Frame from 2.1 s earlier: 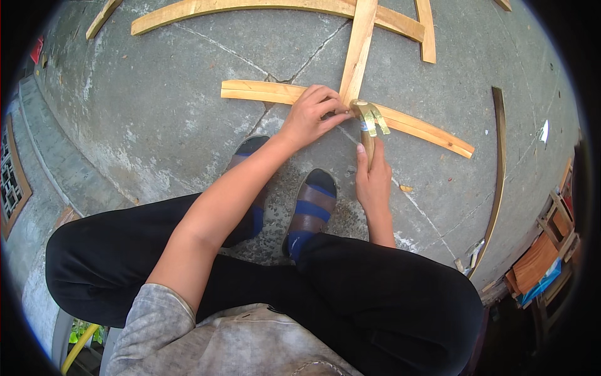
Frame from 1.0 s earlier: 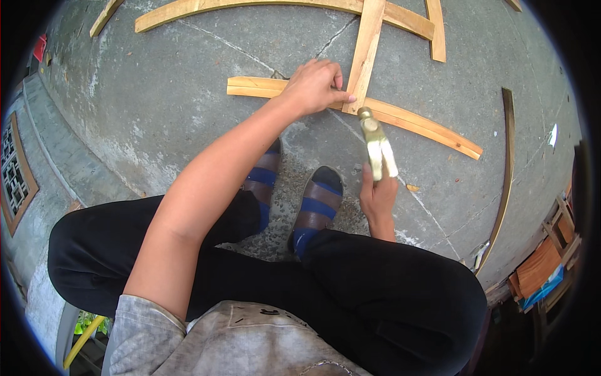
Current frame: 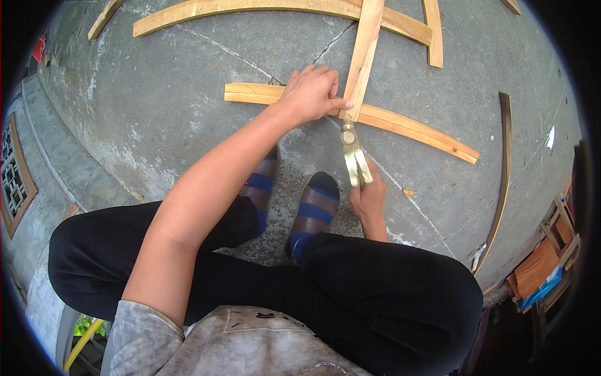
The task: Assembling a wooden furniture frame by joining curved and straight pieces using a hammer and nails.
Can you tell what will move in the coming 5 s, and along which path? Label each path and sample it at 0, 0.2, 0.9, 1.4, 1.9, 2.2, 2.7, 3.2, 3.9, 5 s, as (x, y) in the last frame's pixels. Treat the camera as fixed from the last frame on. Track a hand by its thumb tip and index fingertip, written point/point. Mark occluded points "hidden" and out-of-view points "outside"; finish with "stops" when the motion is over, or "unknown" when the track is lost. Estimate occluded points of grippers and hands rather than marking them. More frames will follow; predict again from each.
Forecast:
claw hammer with wooden handle: (357, 163) (364, 178) (359, 170) (376, 177) (395, 227) (402, 240) (385, 172) (412, 163) (373, 152) (422, 80)
straight flat wooden slat: (369, 28) (369, 30) (373, 29) (368, 37) (363, 55) (370, 30) (360, 22) (385, 29) (374, 8) outside
left hand: (353, 107)/(328, 92) (353, 106)/(329, 92) (352, 108)/(330, 94) (386, 90)/(385, 70) (387, 113)/(372, 89) (333, 115)/(378, 88) (331, 113)/(367, 97) (398, 103)/(405, 83) (418, 74)/(399, 62) (406, 12)/(399, 1)
right hand: (354, 174)/(364, 156) (353, 178)/(364, 161) (354, 179)/(361, 163) (366, 189)/(376, 172) (390, 240)/(406, 223) (397, 244)/(408, 233) (381, 169)/(385, 170) (409, 153)/(411, 157) (371, 138)/(372, 140) (413, 68)/(421, 73)

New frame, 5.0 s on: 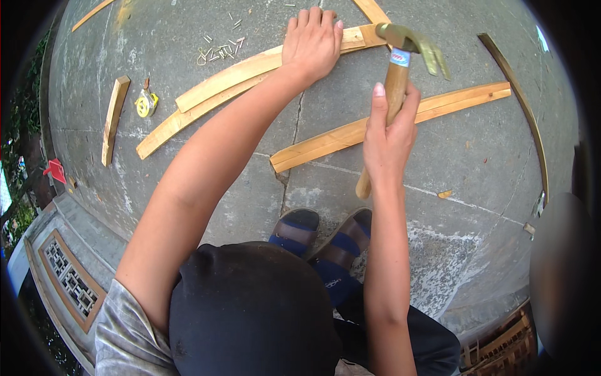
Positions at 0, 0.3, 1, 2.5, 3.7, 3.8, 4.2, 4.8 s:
claw hammer with wooden handle: (393, 92) (376, 86) (380, 81) (394, 76) (433, 170) (431, 170) (438, 175) (437, 172)
straight flat wooden slat: (268, 61) (268, 64) (267, 65) (272, 55) (331, 59) (328, 55) (323, 52) (354, 82)
left hand: (344, 25)/(333, 18) (345, 26)/(334, 21) (347, 27)/(333, 22) (340, 46)/(325, 19) (345, 116)/(374, 107) (345, 111)/(372, 101) (337, 78)/(362, 58) (356, 97)/(376, 79)
right hand: (377, 89)/(390, 84) (368, 83)/(384, 76) (372, 78)/(387, 73) (381, 63)/(390, 64) (435, 142)/(429, 151) (431, 142)/(426, 151) (439, 154)/(459, 158) (401, 113)/(393, 129)

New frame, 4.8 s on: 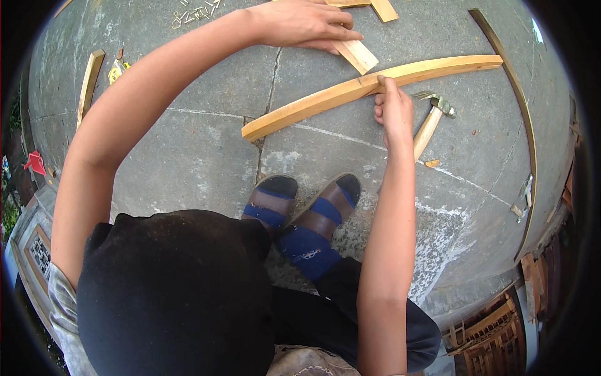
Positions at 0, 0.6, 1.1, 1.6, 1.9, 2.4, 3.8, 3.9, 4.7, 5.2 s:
straight flat wooden slat: (336, 38) (351, 48) (348, 49) (362, 59) (362, 59) (363, 58) (358, 55) stops
left hand: (337, 53)/(360, 36) (351, 64)/(371, 54) (341, 54)/(365, 48) (357, 64)/(375, 58) (357, 64)/(376, 58) (358, 62)/(378, 58) (353, 49)/(369, 49) stops
right hand: (385, 75)/(377, 92) (400, 71)/(397, 86) (387, 56)/(404, 81) (398, 64)/(402, 79) (397, 65)/(402, 80) (395, 63)/(402, 79) (385, 67)/(387, 81) (385, 70)/(385, 82) (376, 81)/(380, 87) (378, 77)/(382, 85)

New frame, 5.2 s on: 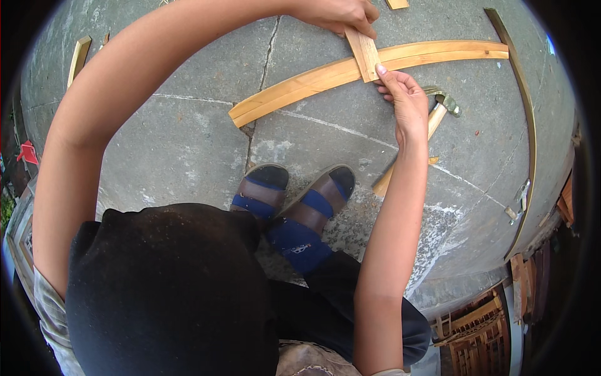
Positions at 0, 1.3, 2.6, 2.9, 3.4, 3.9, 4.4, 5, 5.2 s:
straight flat wooden slat: (358, 39) (353, 35) (357, 28) (358, 28) (357, 28) (358, 30) (357, 30) (355, 25) (353, 25)
left hand: (352, 34)/(372, 32) (346, 31)/(368, 29) (349, 34)/(359, 28) (350, 34)/(358, 29) (349, 35)/(358, 27) (350, 36)/(360, 29) (357, 44)/(365, 34) (388, 40)/(364, 37) (383, 41)/(357, 38)
right hand: (379, 67)/(384, 75) (377, 63)/(388, 69) (385, 67)/(394, 73) (387, 68)/(395, 73) (384, 67)/(393, 73) (385, 68)/(394, 74) (383, 67)/(392, 74) (382, 69)/(388, 76) (398, 83)/(415, 92)

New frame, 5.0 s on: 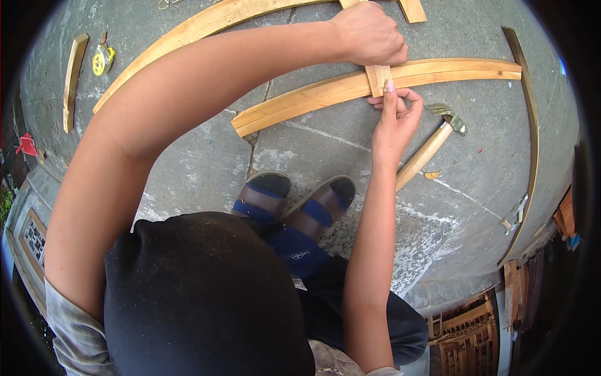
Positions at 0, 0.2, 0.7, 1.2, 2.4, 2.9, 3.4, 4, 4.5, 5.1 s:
claw hammer with wooden handle: (424, 154) (424, 154) (418, 163) (378, 160) (363, 153) (400, 166) (400, 149) (440, 152) (439, 112) (435, 123)
straight flat wooden slat: (366, 33) (365, 33) (364, 31) (361, 25) (358, 19) stops
left hand: (400, 52)/(375, 46) (395, 52)/(368, 47) (396, 50)/(366, 43) (397, 54)/(367, 47) (401, 50)/(365, 43) (400, 50)/(363, 45) (406, 51)/(368, 43) (404, 51)/(366, 46) stops
right hand: (391, 84)/(397, 90) (407, 99)/(423, 107) (439, 136)/(440, 143) (400, 141)/(389, 136) (389, 133)/(381, 129) (389, 151)/(388, 151) (388, 136)/(395, 132) (430, 136)/(439, 139) (438, 109)/(447, 112) (430, 116)/(436, 118)

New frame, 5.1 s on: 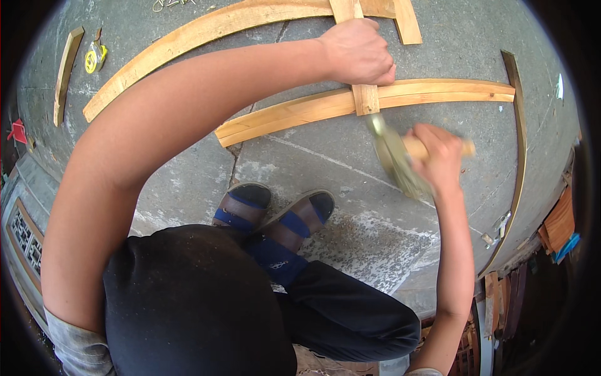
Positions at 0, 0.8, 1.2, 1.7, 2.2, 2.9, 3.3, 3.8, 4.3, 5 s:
claw hammer with wooden handle: (418, 149) (412, 152) (393, 188) (323, 169) (310, 147) (336, 169) (310, 143) (310, 140) (318, 152) (483, 157)
straight flat wooden slat: (355, 34) (355, 33) (350, 28) (344, 16) (338, 15) (345, 19) (344, 16) (345, 13) (345, 13) (345, 20)
left hand: (395, 72)/(354, 63) (396, 72)/(356, 63) (397, 68)/(356, 59) (386, 68)/(350, 54) (384, 65)/(349, 51) (391, 67)/(356, 49) (392, 64)/(354, 50) (392, 64)/(354, 48) (393, 63)/(355, 49) (391, 57)/(353, 45)
right hand: (415, 139)/(420, 142) (409, 150)/(418, 146) (417, 150)/(387, 167) (340, 148)/(321, 152) (328, 127)/(310, 137) (357, 147)/(339, 146) (332, 126)/(321, 131) (329, 117)/(318, 120) (336, 129)/(329, 129) (451, 155)/(455, 150)

